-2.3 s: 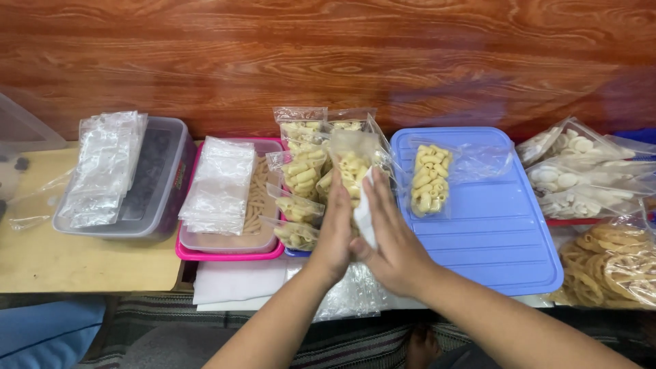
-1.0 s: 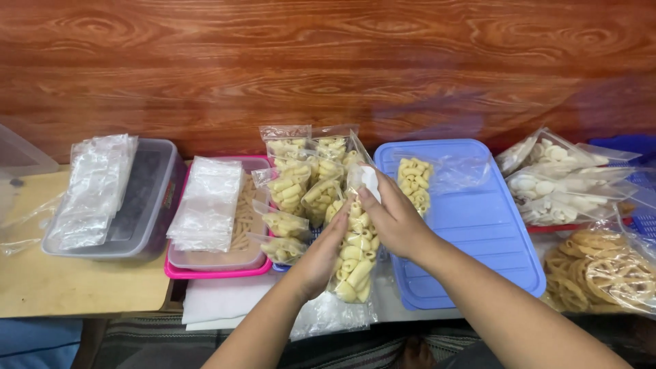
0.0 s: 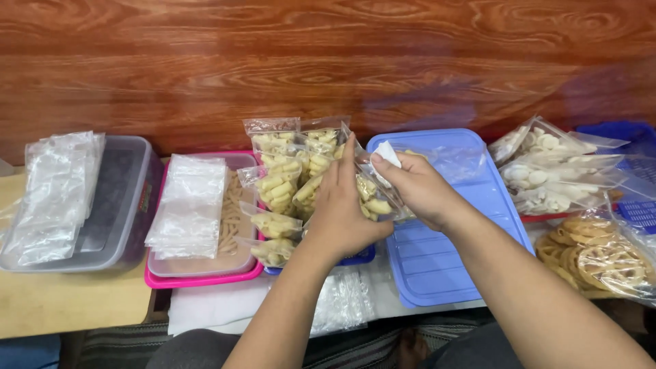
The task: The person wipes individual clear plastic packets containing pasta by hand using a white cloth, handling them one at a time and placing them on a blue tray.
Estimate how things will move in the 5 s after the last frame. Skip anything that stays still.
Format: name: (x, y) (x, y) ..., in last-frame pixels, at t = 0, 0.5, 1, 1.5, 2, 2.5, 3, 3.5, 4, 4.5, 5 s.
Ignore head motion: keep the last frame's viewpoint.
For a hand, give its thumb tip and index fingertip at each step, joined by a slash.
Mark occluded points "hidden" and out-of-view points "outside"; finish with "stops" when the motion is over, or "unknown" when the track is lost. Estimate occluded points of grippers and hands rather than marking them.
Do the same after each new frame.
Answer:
clear packet of yellow tube pasta: (371, 200) (373, 209) (372, 214) (381, 221) (379, 223) (382, 223) (384, 220) (386, 219) (390, 223) stops
white cloth: (386, 160) (390, 166) (392, 174) (403, 187) (407, 191) (414, 177) (415, 191) (417, 187) (411, 190) (413, 185) (412, 182)
left hand: (388, 226)/(350, 135) (386, 230)/(359, 141) (384, 237)/(358, 144) (386, 248)/(374, 155) (386, 247)/(377, 156) (390, 246)/(378, 158) (390, 242)/(377, 155) (390, 241)/(380, 154) (389, 245)/(386, 160) (392, 245)/(384, 158) (398, 248)/(392, 162)
right hand: (368, 150)/(361, 172) (376, 171)/(376, 191) (386, 186)/(383, 200) (395, 199)/(407, 215) (404, 202)/(396, 209) (396, 190)/(413, 163) (414, 201)/(402, 184) (417, 192)/(411, 193) (413, 199)/(404, 184) (416, 197)/(409, 175) (409, 188)/(406, 176)

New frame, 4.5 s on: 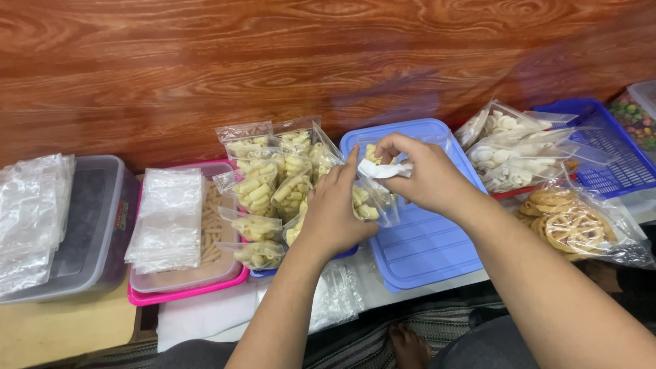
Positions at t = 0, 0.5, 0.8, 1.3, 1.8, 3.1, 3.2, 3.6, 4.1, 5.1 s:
clear packet of yellow tube pasta: (362, 207) (367, 209) (365, 209) (366, 209) (369, 206) (363, 205) (368, 208) (362, 200) (351, 198) (331, 180)
white cloth: (382, 170) (381, 168) (383, 172) (384, 169) (385, 161) (385, 166) (385, 165) (399, 146) (378, 166) (327, 192)
left hand: (368, 228)/(353, 148) (374, 230)/(361, 151) (372, 230)/(356, 149) (374, 231)/(358, 150) (378, 229)/(359, 154) (373, 226)/(350, 150) (377, 229)/(356, 152) (382, 219)/(345, 142) (387, 208)/(323, 142) (316, 174)/(309, 158)
right hand: (386, 181)/(378, 161) (379, 174)/(376, 163) (382, 183)/(379, 161) (377, 178)/(383, 169) (376, 167)/(378, 153) (376, 177)/(378, 163) (375, 174)/(377, 161) (391, 150)/(389, 139) (368, 179)/(365, 176) (326, 221)/(318, 177)

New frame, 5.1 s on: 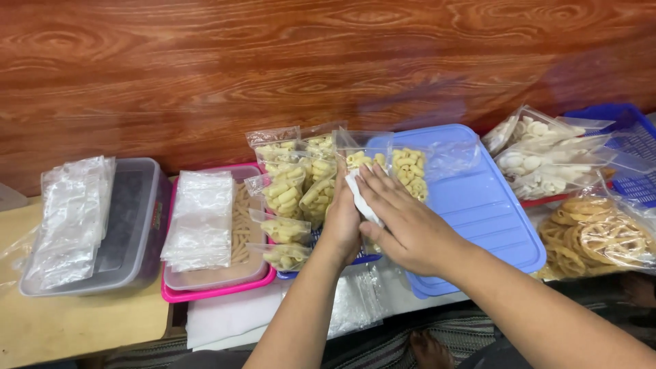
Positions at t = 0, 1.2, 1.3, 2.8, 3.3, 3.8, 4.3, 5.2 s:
clear packet of yellow tube pasta: (365, 184) (332, 169) (318, 171) (365, 224) (366, 247) (360, 259) (357, 247) (373, 224)
white cloth: (361, 197) (347, 170) (338, 188) (359, 186) (358, 188) (381, 189) (406, 194) (409, 176)
left hand: (351, 179)/(341, 162) (303, 149)/(300, 140) (289, 148)/(284, 138) (356, 174)/(353, 159) (344, 210)/(348, 197) (343, 231)/(354, 217) (340, 216)/(347, 199) (395, 225)/(357, 179)
right hand: (360, 226)/(352, 181) (327, 215)/(345, 158) (320, 231)/(338, 174) (346, 232)/(354, 177) (349, 218)/(348, 168) (366, 192)/(375, 205) (388, 205)/(391, 205) (387, 189)/(396, 186)

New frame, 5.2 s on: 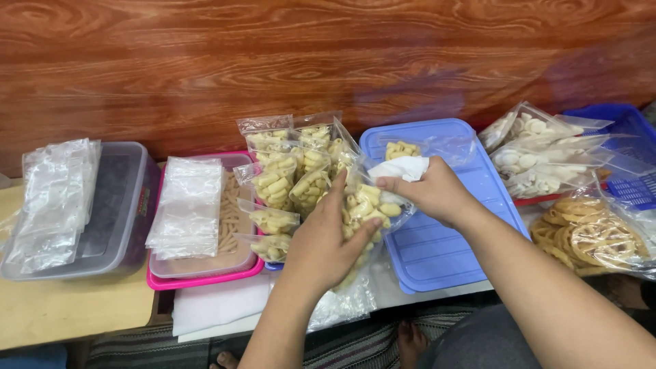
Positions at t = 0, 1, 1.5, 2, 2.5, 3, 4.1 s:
clear packet of yellow tube pasta: (361, 217) (353, 232) (347, 230) (441, 181) (462, 193) stops
clear packet of yellow tube pasta: (402, 153) (402, 153) (402, 153) (402, 153) (402, 153) (402, 153) (418, 155)
white cloth: (400, 169) (361, 217) (367, 238) (464, 190) (478, 194) (491, 182) (433, 168)
left hand: (381, 219)/(345, 171) (340, 199)/(349, 192) (322, 196)/(342, 187) (397, 201)/(391, 180) (414, 242)/(418, 239) (397, 224)/(382, 205) (414, 244)/(422, 204)
right hand: (376, 182)/(386, 179) (344, 252)/(351, 188) (342, 284)/(364, 209) (417, 216)/(446, 158) (460, 198)/(479, 184) (492, 179)/(486, 178) (414, 188)/(436, 146)

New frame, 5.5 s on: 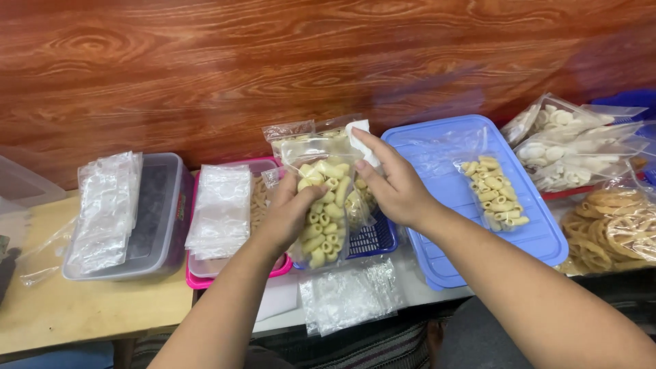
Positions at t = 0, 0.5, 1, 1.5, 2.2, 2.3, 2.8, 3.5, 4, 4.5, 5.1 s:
clear packet of yellow tube pasta: (322, 205) (307, 214) (312, 225) (314, 236) (312, 237) (311, 239) (301, 230) (302, 219) (303, 189) (290, 196) (320, 206)
white cloth: (362, 142) (355, 173) (358, 182) (353, 190) (356, 195) (364, 191) (360, 195) (370, 170) (303, 217) (303, 207) (316, 172)
left hand: (329, 200)/(319, 163) (327, 221)/(316, 182) (337, 222)/(331, 182) (351, 231)/(330, 199) (347, 239)/(336, 196) (339, 231)/(327, 192) (333, 216)/(323, 181) (320, 184)/(315, 178) (272, 146)/(281, 146) (247, 152)/(255, 135) (297, 155)/(295, 145)
right hand: (359, 164)/(353, 130) (339, 189)/(337, 162) (340, 199)/(333, 174) (338, 211)/(329, 183) (345, 216)/(335, 191) (343, 208)/(340, 199) (343, 210)/(336, 190) (344, 176)/(355, 168) (310, 233)/(294, 190) (322, 222)/(293, 190) (319, 197)/(311, 161)

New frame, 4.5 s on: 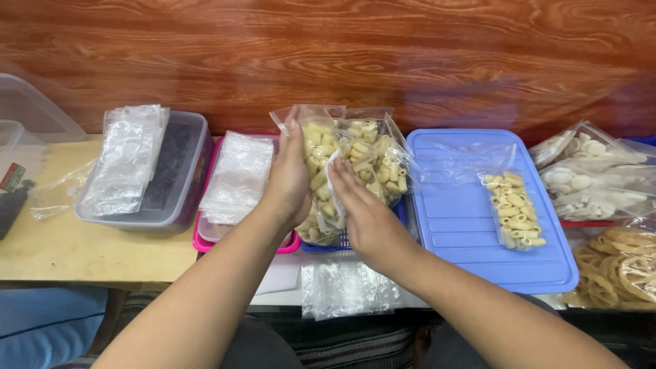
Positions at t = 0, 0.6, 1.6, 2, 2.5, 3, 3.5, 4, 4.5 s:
clear packet of yellow tube pasta: (319, 174) (348, 189) (370, 157) (340, 161) (353, 189) (325, 161) (334, 161) (383, 178) (365, 158)
white cloth: (334, 187) (352, 154) (405, 143) (366, 171) (365, 163) (331, 190) (340, 200) (404, 175) (389, 158)
left hand: (290, 120)/(297, 105) (345, 130)/(336, 123) (398, 158)/(348, 141) (354, 136)/(335, 132) (357, 157)/(352, 148) (308, 123)/(320, 127) (315, 121)/(321, 121) (375, 139)/(369, 139) (343, 136)/(341, 137)
right hand: (351, 204)/(327, 167) (352, 179)/(348, 142) (384, 143)/(377, 141) (352, 179)/(351, 145) (352, 193)/(355, 142) (320, 229)/(329, 171) (327, 216)/(346, 156) (412, 162)/(407, 126) (378, 201)/(381, 159)

